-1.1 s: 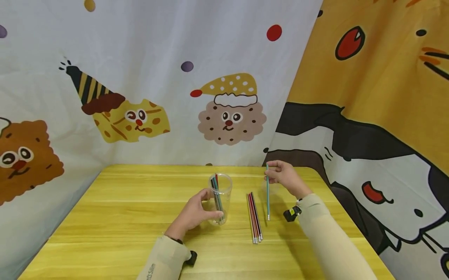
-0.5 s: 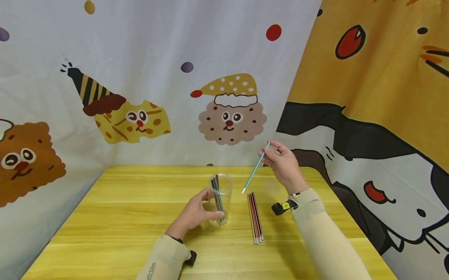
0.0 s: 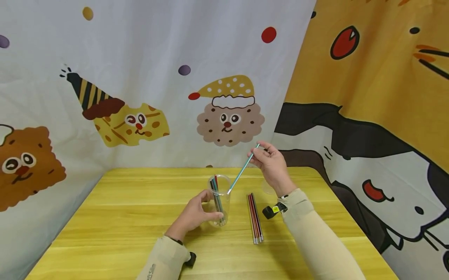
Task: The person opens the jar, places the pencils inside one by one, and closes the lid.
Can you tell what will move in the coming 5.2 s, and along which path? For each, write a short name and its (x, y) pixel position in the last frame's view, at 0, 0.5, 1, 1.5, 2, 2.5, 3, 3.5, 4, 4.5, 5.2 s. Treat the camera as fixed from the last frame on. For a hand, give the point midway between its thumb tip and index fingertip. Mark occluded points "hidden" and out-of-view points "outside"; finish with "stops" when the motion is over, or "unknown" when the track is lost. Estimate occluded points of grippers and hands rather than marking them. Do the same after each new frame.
light blue pencil: (243, 169) (237, 166) (230, 177) (223, 190) (220, 201) stops
right hand: (257, 146) (254, 146) (239, 153) (224, 168) (217, 181) (214, 186) (213, 187) (211, 189) (211, 186) (233, 166) (246, 186)

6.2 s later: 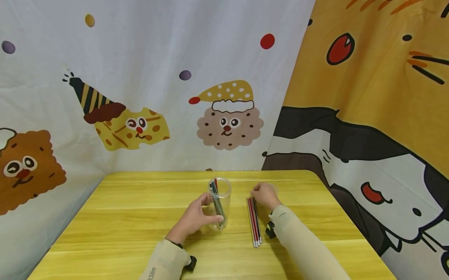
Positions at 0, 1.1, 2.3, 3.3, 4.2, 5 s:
black pencil: (257, 220) (260, 221) (263, 219) (258, 202) (246, 160) (224, 193)
right hand: (254, 192) (260, 200) (259, 193) (256, 182) (262, 138) (221, 172)

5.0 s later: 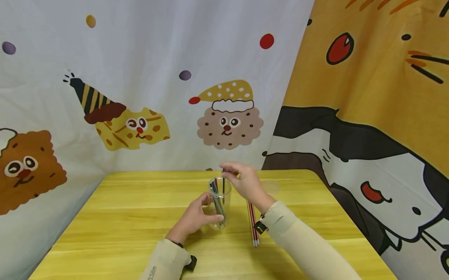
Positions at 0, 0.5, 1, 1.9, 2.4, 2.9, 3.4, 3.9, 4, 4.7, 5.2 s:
red striped pencil: (255, 221) (255, 221) (255, 221) (255, 221) (255, 221) (255, 221) (256, 221) (258, 220) (260, 219) (270, 219) (270, 206)
right hand: (221, 171) (219, 178) (215, 181) (230, 170) (259, 200) (261, 202) (259, 203) (260, 203) (262, 203) (265, 200) (258, 187)

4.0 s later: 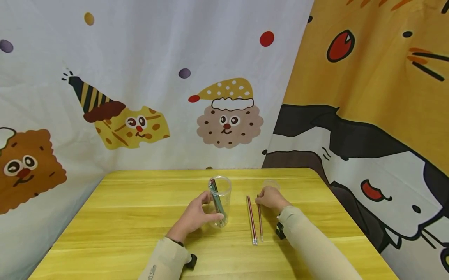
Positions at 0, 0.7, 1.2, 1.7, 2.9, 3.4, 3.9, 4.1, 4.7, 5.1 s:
red striped pencil: (260, 218) (270, 217) (270, 204) (257, 179) (235, 171) (227, 185) (224, 196) (224, 199) (222, 205) (220, 205)
right hand: (262, 202) (265, 199) (258, 186) (264, 156) (247, 153) (233, 163) (226, 170) (224, 174) (220, 188) (217, 192)

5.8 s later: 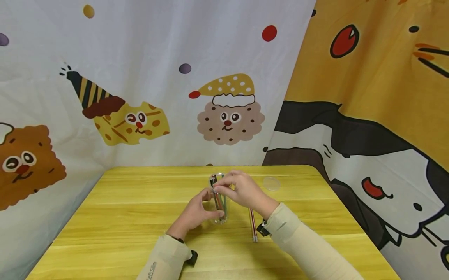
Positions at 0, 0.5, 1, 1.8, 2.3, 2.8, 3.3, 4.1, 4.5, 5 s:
red striped pencil: (253, 218) (253, 218) (253, 218) (253, 218) (253, 218) (253, 218) (253, 218) (255, 217) (258, 216) (272, 209)
right hand: (215, 190) (215, 190) (214, 190) (247, 178) (251, 188) (252, 192) (252, 193) (252, 193) (254, 193) (260, 196)

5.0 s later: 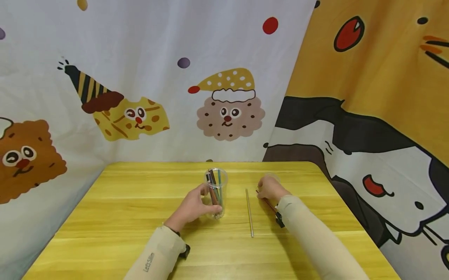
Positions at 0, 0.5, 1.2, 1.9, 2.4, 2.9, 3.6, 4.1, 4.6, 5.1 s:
red striped pencil: (271, 206) (268, 204) (255, 158) (242, 157) (228, 171) (223, 191) (222, 193) (217, 193) stops
right hand: (259, 192) (255, 191) (263, 138) (258, 138) (233, 152) (221, 169) (219, 170) (215, 174) stops

